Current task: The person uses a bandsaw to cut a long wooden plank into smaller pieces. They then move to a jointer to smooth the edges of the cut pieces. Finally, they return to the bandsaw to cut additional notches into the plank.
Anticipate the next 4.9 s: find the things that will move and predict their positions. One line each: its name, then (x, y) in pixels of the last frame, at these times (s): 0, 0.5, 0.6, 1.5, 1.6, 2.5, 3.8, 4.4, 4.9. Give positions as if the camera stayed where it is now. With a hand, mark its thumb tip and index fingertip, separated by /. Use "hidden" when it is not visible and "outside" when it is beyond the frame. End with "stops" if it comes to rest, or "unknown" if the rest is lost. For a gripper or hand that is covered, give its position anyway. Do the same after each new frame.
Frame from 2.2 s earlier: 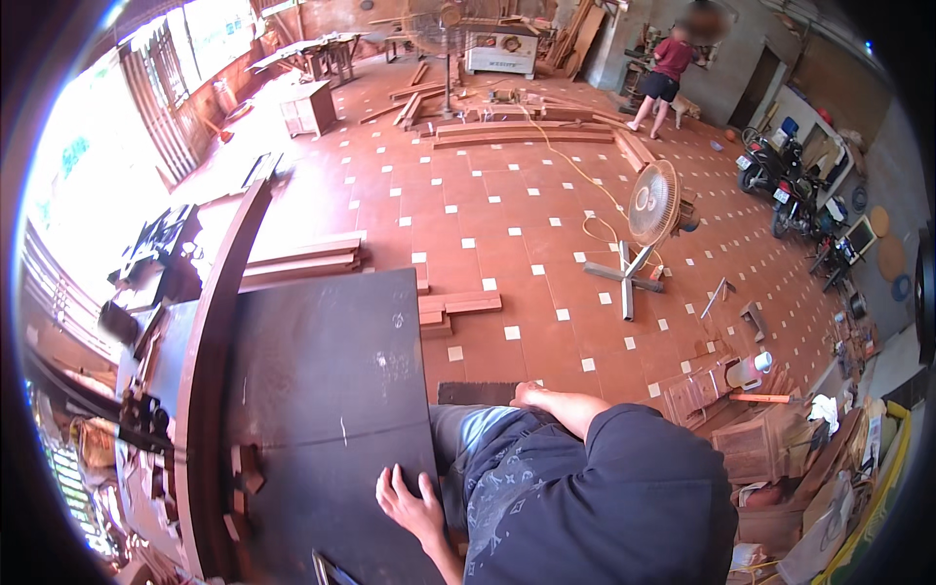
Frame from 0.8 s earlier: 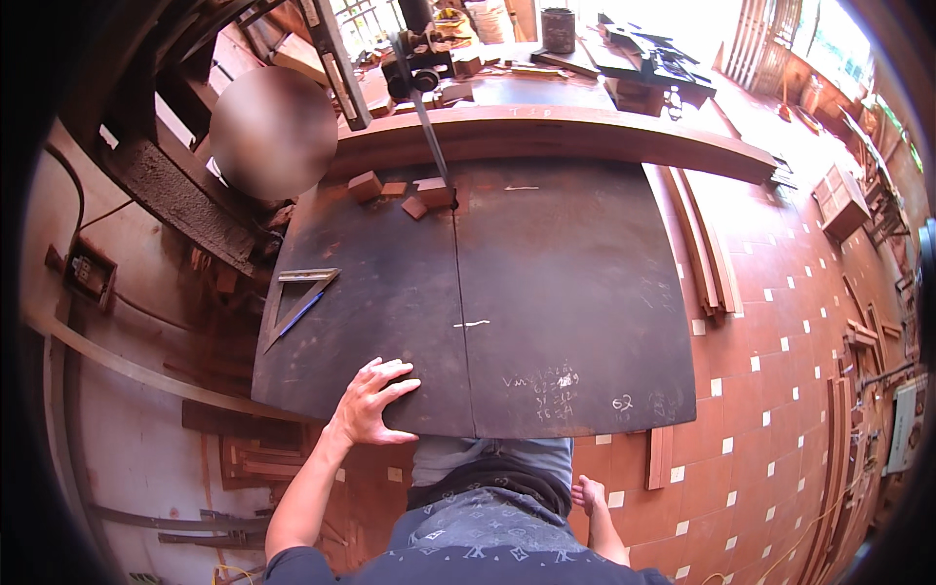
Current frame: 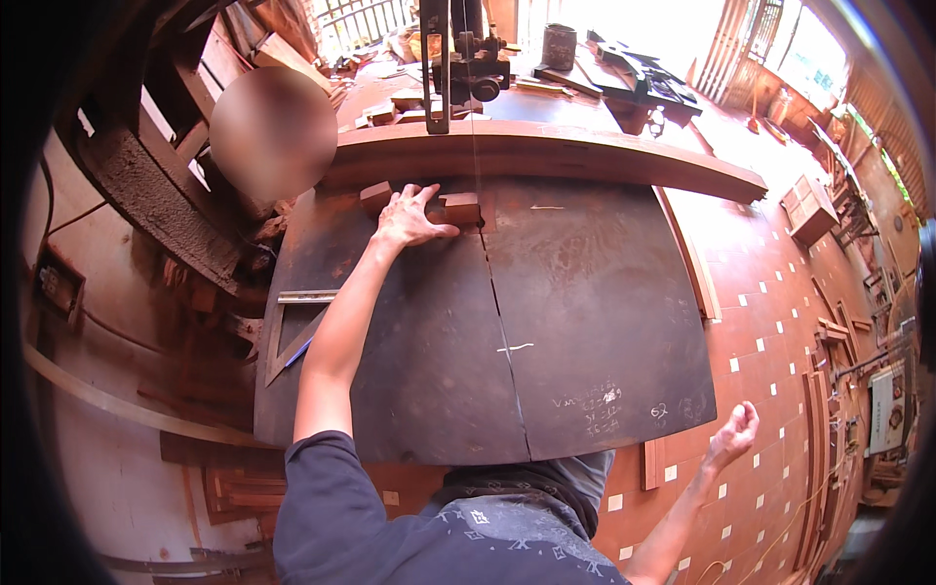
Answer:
long wooden plank: (534, 146) (534, 146) (534, 146) (514, 147) (518, 144) (600, 171) (632, 333) (698, 323) (717, 329)
chunky wooden offcut block: (462, 209) (424, 196) (421, 197) (423, 199) (423, 199) (423, 199) hidden hidden hidden
left hand: (454, 231)/(436, 183) (417, 210)/(403, 189) (407, 220)/(393, 195) (446, 406)/(429, 384) (448, 401)/(431, 380) (434, 426)/(419, 412) (327, 384)/(314, 364) (396, 374)/(381, 355) (545, 429)/(554, 400)
right hand: (743, 406)/(746, 403) (707, 384)/(716, 381) (708, 381)/(716, 377) (561, 163)/(569, 129) (556, 158)/(566, 124) (621, 195)/(653, 183) (630, 354)/(646, 305) (673, 355)/(706, 342) (693, 356)/(715, 353)

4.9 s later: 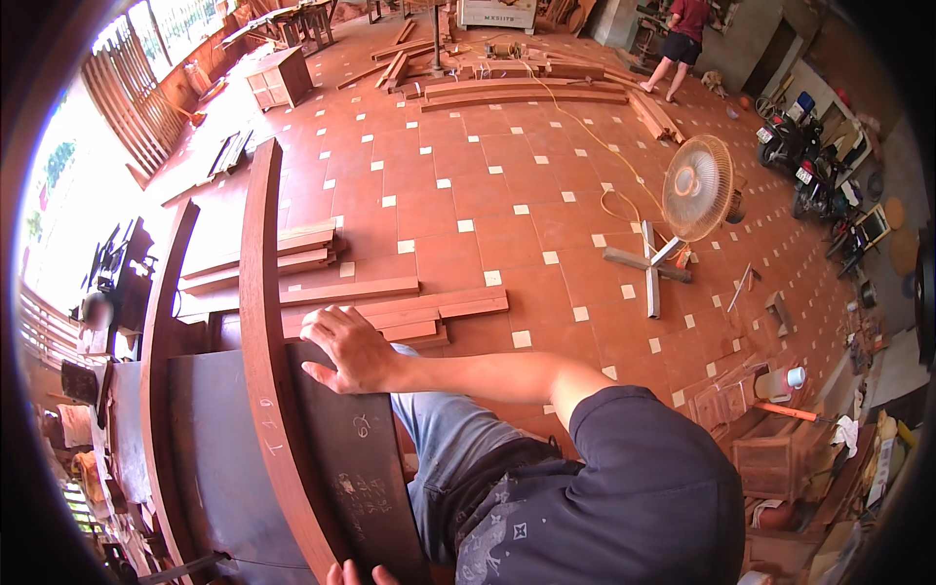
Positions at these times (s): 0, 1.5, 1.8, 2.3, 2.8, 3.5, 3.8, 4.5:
long wooden plank: (265, 366) (259, 184) hidden hidden hidden hidden hidden hidden
left hand: (381, 566)/(350, 561) (398, 312)/(378, 294) (434, 241)/(420, 241) (494, 82)/(490, 88) (534, 105)/(530, 112) (601, 52)/(597, 57) (610, 51)/(608, 54) (612, 63)/(609, 65)
right hand: (311, 366)/(308, 334) (528, 270)/(536, 265) (568, 230)/(574, 233) (616, 167)/(618, 176) (646, 146)/(650, 156) (671, 110)/(671, 111) (666, 99)/(667, 100) (682, 70)/(682, 71)

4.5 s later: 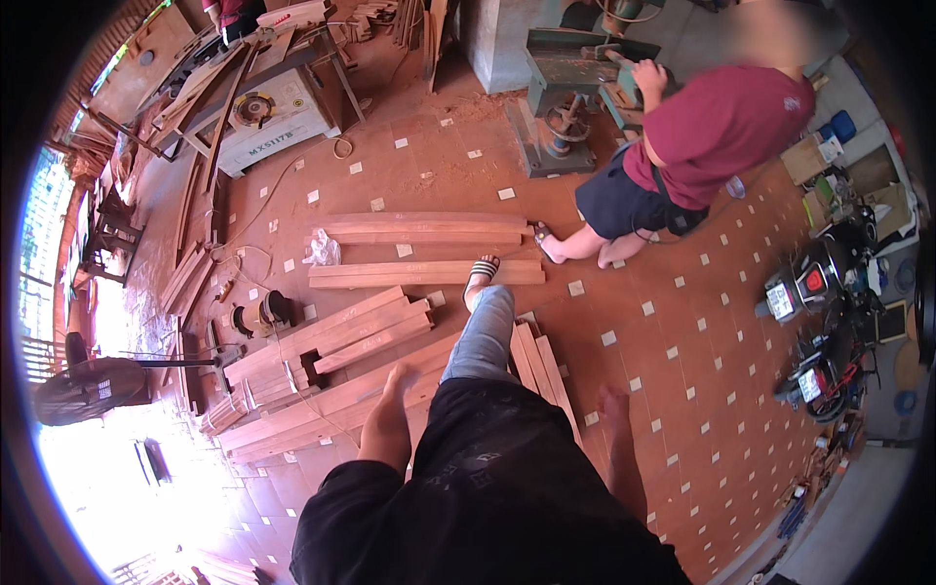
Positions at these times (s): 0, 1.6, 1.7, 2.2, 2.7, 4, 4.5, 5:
metal clamp handwheel: (620, 105) (639, 81) (642, 80) (642, 82) (644, 62) stops
left hand: (419, 374)/(414, 381) (549, 83)/(540, 75) (564, 75)/(555, 63) (575, 76)/(572, 65) (574, 81)/(560, 78) (573, 75)/(567, 63) stops
right hand: (602, 387)/(599, 391) (609, 98)/(630, 108) (614, 95)/(630, 103) (661, 92)/(657, 104) (601, 68)/(603, 75) (615, 99)/(616, 104) (626, 98)/(626, 100) (634, 56)/(632, 66)

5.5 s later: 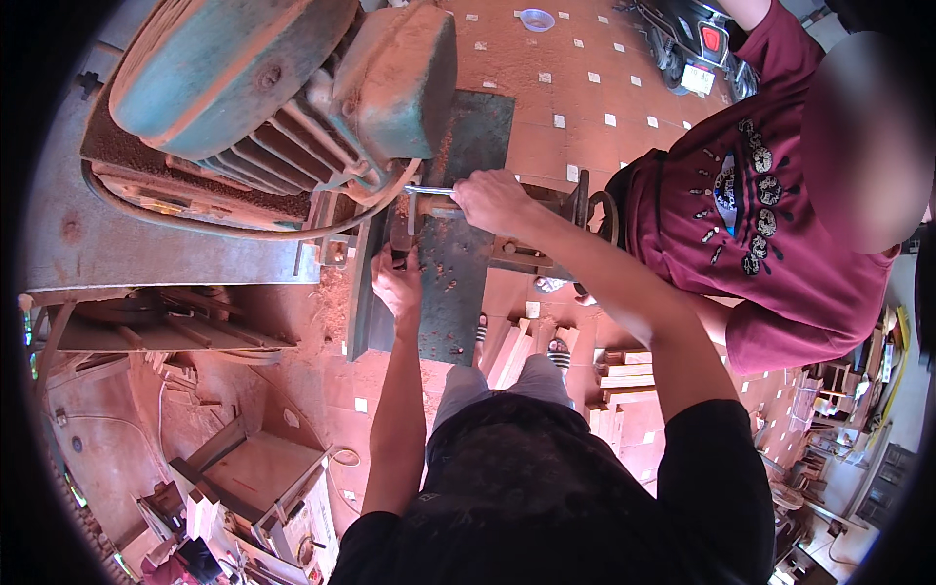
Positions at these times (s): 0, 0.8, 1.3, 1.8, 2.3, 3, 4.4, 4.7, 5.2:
steel wrench: (433, 190) (444, 178) (427, 183) (420, 189) (425, 167) (440, 161) hidden hidden hidden
left hand: (414, 249)/(392, 243) (419, 231)/(411, 230) (418, 234)/(411, 235) (416, 233)/(407, 235) (414, 235)/(403, 244) (415, 236)/(403, 241) stops
right hand: (460, 197)/(471, 202) (451, 203)/(461, 213) (436, 196)/(445, 206) (423, 202)/(435, 211) (433, 183)/(442, 192) (442, 175)/(447, 183) (577, 127)/(586, 121) (563, 148)/(575, 147) (554, 145)/(566, 134)

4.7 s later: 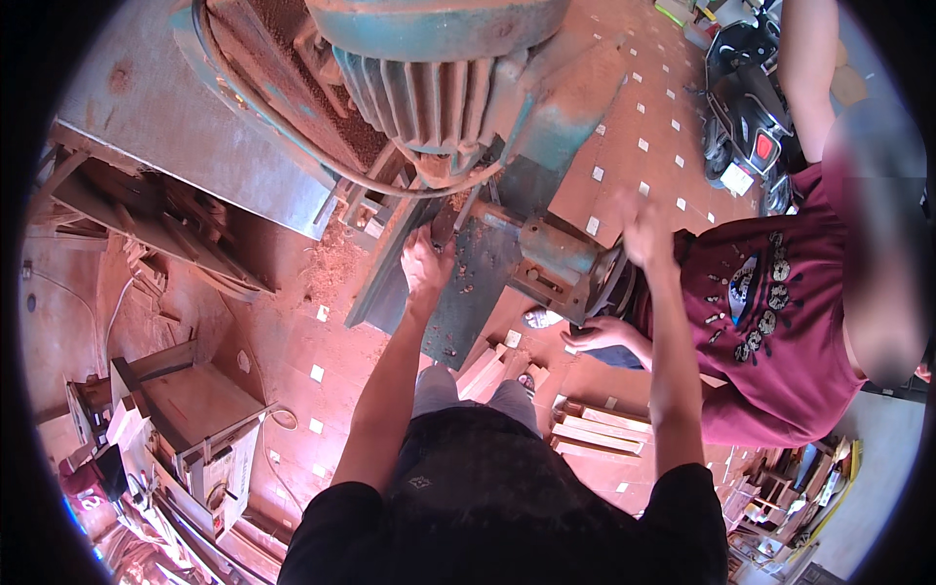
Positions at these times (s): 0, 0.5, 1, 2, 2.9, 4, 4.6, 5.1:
steel wrench: hidden hidden hidden (494, 167) (509, 209) (512, 179) (511, 176) (488, 187)
left hand: (451, 243)/(431, 226) (447, 241)/(428, 225) (453, 247)/(434, 225) (449, 248)/(447, 229) (469, 273)/(429, 240) (454, 240)/(445, 204) (443, 250)/(432, 216) (445, 249)/(435, 215)
right hand: (613, 202)/(620, 204) (608, 197)/(619, 191) (547, 199)/(558, 187) (514, 182)/(516, 184) (526, 238)/(529, 235) (527, 197)/(529, 195) (522, 192)/(524, 187) (497, 203)/(501, 197)

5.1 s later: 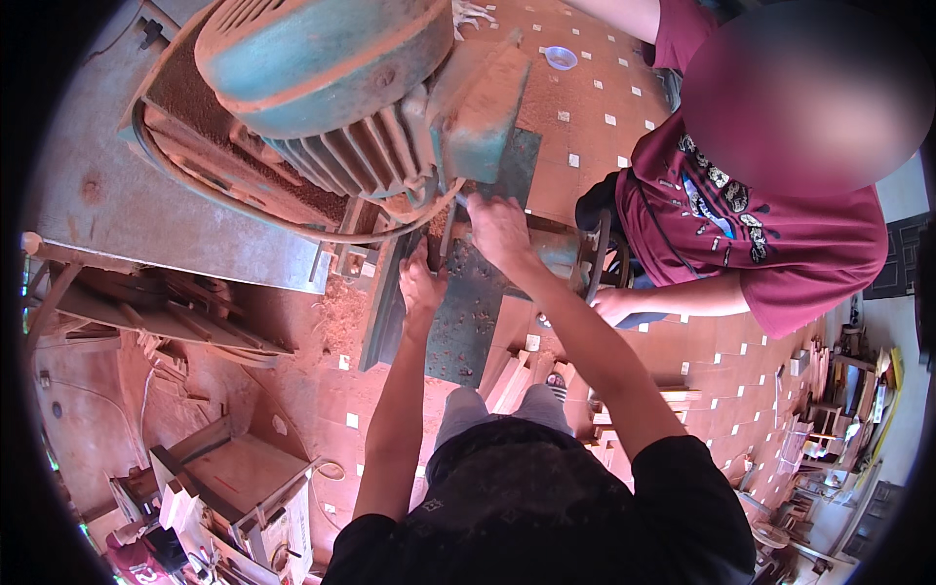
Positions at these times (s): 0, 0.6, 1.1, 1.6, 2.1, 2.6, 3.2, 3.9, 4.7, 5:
metal clamp handwheel: (600, 256) (600, 256) (600, 256) (600, 256) (600, 256) (600, 256) (600, 256) (587, 263) (579, 280) (579, 280)
left hand: (440, 268)/(422, 238) (442, 268)/(421, 240) (442, 272)/(417, 253) (440, 267)/(418, 248) (464, 312)/(429, 286) (492, 324)/(482, 307) (385, 345)/(396, 330) (424, 366)/(434, 359) (583, 489)/(607, 468) (636, 433)/(638, 413)
right hand: (474, 211)/(477, 205) (473, 216)/(471, 205) (484, 212)/(490, 207) (497, 192)/(497, 186) (496, 212)/(502, 200) (604, 169)/(611, 159) (638, 173)/(640, 159) (581, 270)/(587, 246) (552, 222)/(544, 201) (557, 183)/(553, 159)

